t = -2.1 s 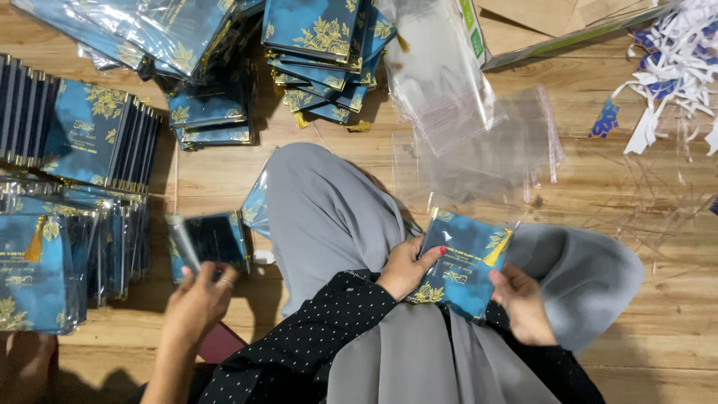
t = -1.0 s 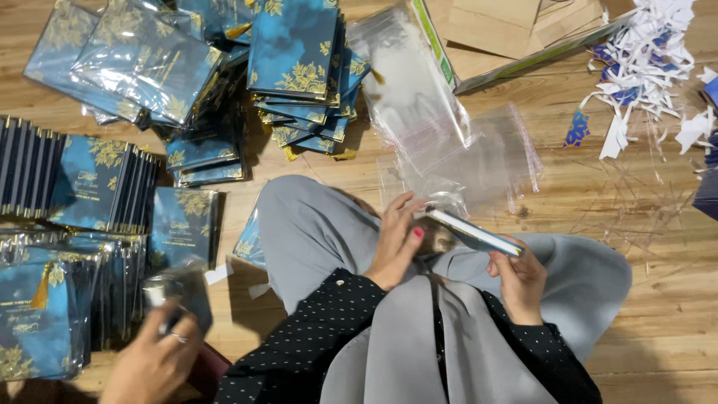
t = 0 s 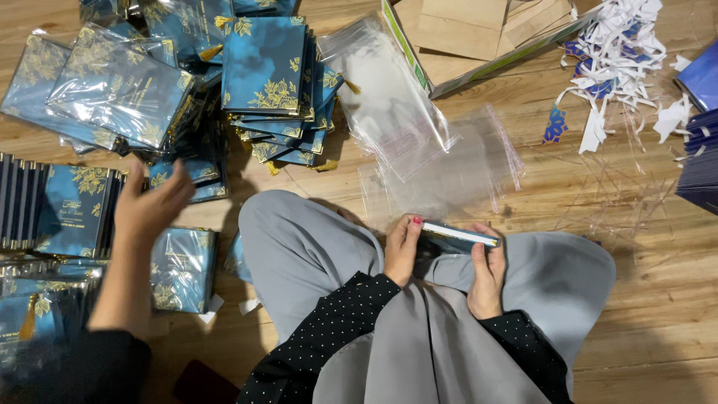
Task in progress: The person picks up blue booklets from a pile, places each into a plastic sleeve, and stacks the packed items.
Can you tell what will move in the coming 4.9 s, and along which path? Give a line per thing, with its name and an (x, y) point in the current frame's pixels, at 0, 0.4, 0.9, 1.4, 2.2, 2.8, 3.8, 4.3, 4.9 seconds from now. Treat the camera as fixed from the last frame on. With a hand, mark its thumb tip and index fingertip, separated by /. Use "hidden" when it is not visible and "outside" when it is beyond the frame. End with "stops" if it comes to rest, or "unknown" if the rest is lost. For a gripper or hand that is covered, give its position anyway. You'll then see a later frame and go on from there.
blue booklet with gold tassel: (458, 240) (456, 244) (450, 260) (462, 262) (493, 235) (489, 232) (473, 228) (479, 233) (480, 236)
clear plastic sleeve: (455, 239) (454, 242) (450, 254) (461, 256) (493, 235) (489, 232) (473, 228) (479, 233) (480, 236)
left hand: (416, 218)/(424, 225) (418, 216)/(430, 223) (418, 265)/(422, 247) (435, 272)/(445, 255) (468, 245)/(463, 244) (467, 242)/(478, 233) (448, 238)/(445, 221) (454, 234)/(449, 232) (462, 249)/(456, 248)
right hand: (481, 241)/(481, 224) (480, 259)/(499, 248) (487, 271)/(491, 253) (500, 269)/(501, 251) (496, 258)/(516, 242) (494, 240)/(492, 237) (490, 229)/(495, 221) (487, 240)/(490, 233) (501, 242)/(503, 240)

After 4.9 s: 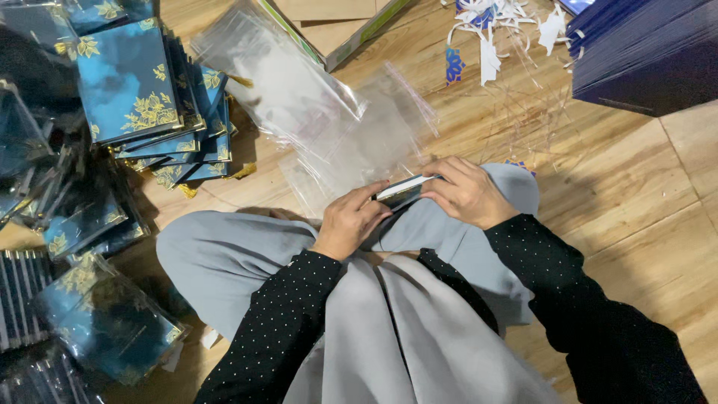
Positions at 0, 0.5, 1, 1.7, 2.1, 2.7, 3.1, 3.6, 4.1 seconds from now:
blue booklet with gold tassel: (404, 191) (401, 210) (381, 217) (386, 188) (385, 176) (368, 144) (353, 133) (353, 137) (348, 96)
clear plastic sleeve: (404, 191) (401, 208) (381, 214) (383, 184) (385, 174) (370, 141) (355, 131) (354, 134) (351, 93)
left hand: (391, 209)/(385, 210) (384, 229)/(381, 230) (368, 232)/(362, 234) (362, 185)/(362, 182) (357, 165)/(356, 165) (336, 128)/(333, 130) (321, 122)/(318, 115) (317, 118)/(315, 117) (306, 54)/(305, 53)
right hand: (423, 191)/(426, 188) (416, 212)/(424, 210) (399, 222)/(411, 221) (392, 173)/(397, 168) (415, 176)/(411, 140) (421, 115)/(412, 110) (391, 96)/(393, 75) (391, 92)/(388, 92) (395, 25)/(399, 35)

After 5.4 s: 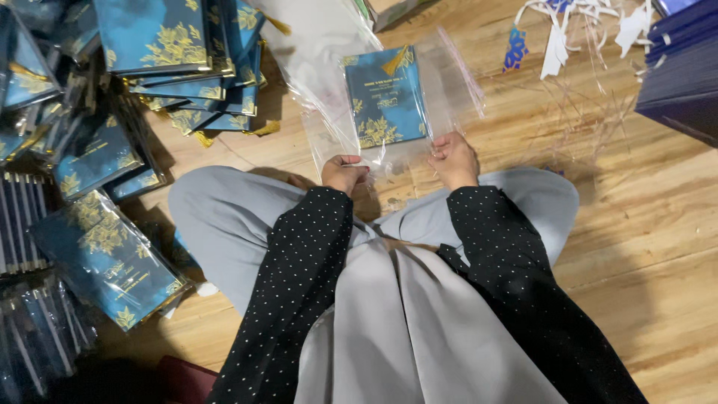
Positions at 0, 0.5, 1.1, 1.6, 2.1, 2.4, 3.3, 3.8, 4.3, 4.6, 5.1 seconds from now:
blue booklet with gold tassel: (385, 98) (385, 96) (387, 95) (389, 96) (384, 96) (386, 95) (422, 149) (421, 163) (423, 175) (428, 185) (430, 205)
clear plastic sleeve: (388, 110) (387, 108) (390, 107) (391, 108) (387, 107) (389, 108) (426, 139) (422, 157) (425, 168) (429, 176) (428, 191)
left hand: (366, 172)/(360, 162) (368, 185)/(367, 178) (373, 183)/(370, 183) (372, 179)/(369, 178) (366, 168)/(356, 162) (364, 172)/(357, 164) (370, 108)/(376, 90) (394, 136)/(388, 121) (385, 142)/(387, 142) (385, 152)/(384, 159) (379, 186)/(376, 171)
right hand: (426, 159)/(437, 146) (411, 153)/(413, 143) (368, 191)/(374, 188) (380, 197)/(388, 192) (665, 144)/(662, 159) (419, 200)/(424, 135) (486, 100)/(493, 96) (480, 122)/(477, 113) (475, 128)/(471, 134) (474, 143)/(473, 148) (471, 172)/(473, 152)

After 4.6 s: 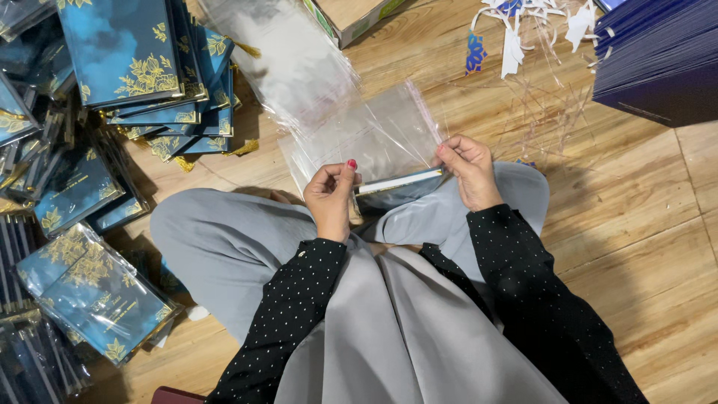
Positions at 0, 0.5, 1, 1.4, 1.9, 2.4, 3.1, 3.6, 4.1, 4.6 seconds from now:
blue booklet with gold tassel: (398, 189) (404, 208) (404, 211) (407, 211) (410, 184) (54, 172) (86, 189) (88, 200) outside (320, 167)
clear plastic sleeve: (398, 180) (401, 195) (403, 204) (407, 206) (410, 183) (54, 172) (86, 189) (88, 200) outside (320, 167)
left hand: (353, 161)/(354, 168) (353, 195)/(349, 181) (356, 211)/(355, 193) (359, 214)/(369, 204) (375, 210)/(366, 197) (82, 234)/(70, 243) (110, 185)/(94, 168) (79, 221)/(76, 206) outside (337, 224)/(347, 216)
right hand: (437, 145)/(437, 150) (438, 172)/(438, 154) (445, 192)/(441, 181) (440, 218)/(434, 187) (436, 181)/(437, 183) (356, 185)/(352, 162) (358, 197)/(350, 189) (333, 202)/(326, 200) (337, 199)/(328, 199) (351, 161)/(332, 157)

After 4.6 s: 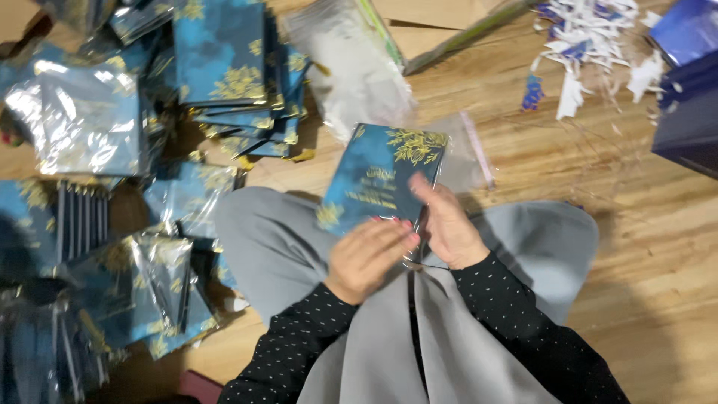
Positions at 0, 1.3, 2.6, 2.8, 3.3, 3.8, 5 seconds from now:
blue booklet with gold tassel: (381, 182) (224, 86) (355, 121) (349, 121) (255, 113) (108, 135) (108, 135)
clear plastic sleeve: (381, 182) (224, 86) (358, 120) (352, 120) (255, 113) (108, 135) (108, 135)
left hand: (395, 237)/(405, 231) (207, 134)/(225, 123) (362, 174)/(385, 192) (360, 178)/(380, 187) (223, 154)/(216, 154) (107, 153)/(30, 171) (237, 72)/(172, 82)
right hand: (412, 180)/(391, 174) (407, 186)/(397, 191) (372, 148)/(376, 138) (370, 151)/(373, 137) (398, 196)/(393, 191) (394, 197)/(391, 195) (392, 202)/(389, 199)

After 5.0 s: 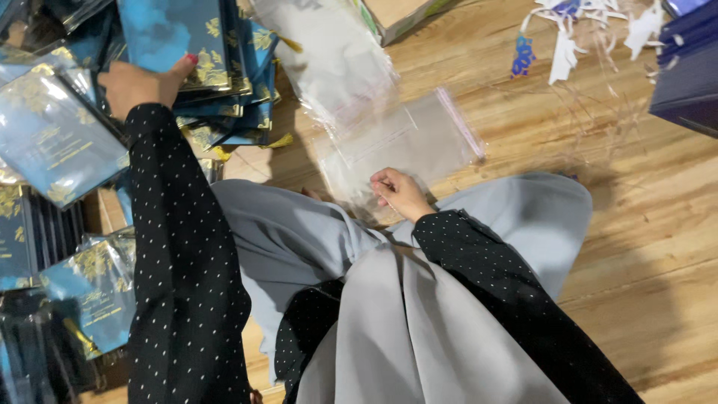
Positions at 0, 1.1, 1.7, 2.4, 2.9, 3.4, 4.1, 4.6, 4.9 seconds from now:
blue booklet with gold tassel: (176, 39) (385, 171) (386, 177) (426, 122) (399, 184) (406, 181) (408, 183) (401, 208) (396, 196)
left hand: (197, 60)/(127, 76) (335, 119)/(340, 125) (343, 162)/(344, 154) (395, 175)/(383, 150) (407, 164)/(403, 149) (373, 153)/(372, 126) (372, 148)/(378, 151) (385, 159)/(382, 161) (373, 106)/(387, 104)
right hand: (377, 188)/(373, 185) (471, 143)/(458, 129) (461, 160)/(447, 158) (438, 173)/(418, 178) (411, 176)/(421, 154) (439, 167)/(438, 168) (469, 159)/(456, 156) (419, 192)/(412, 196) (428, 185)/(415, 179)

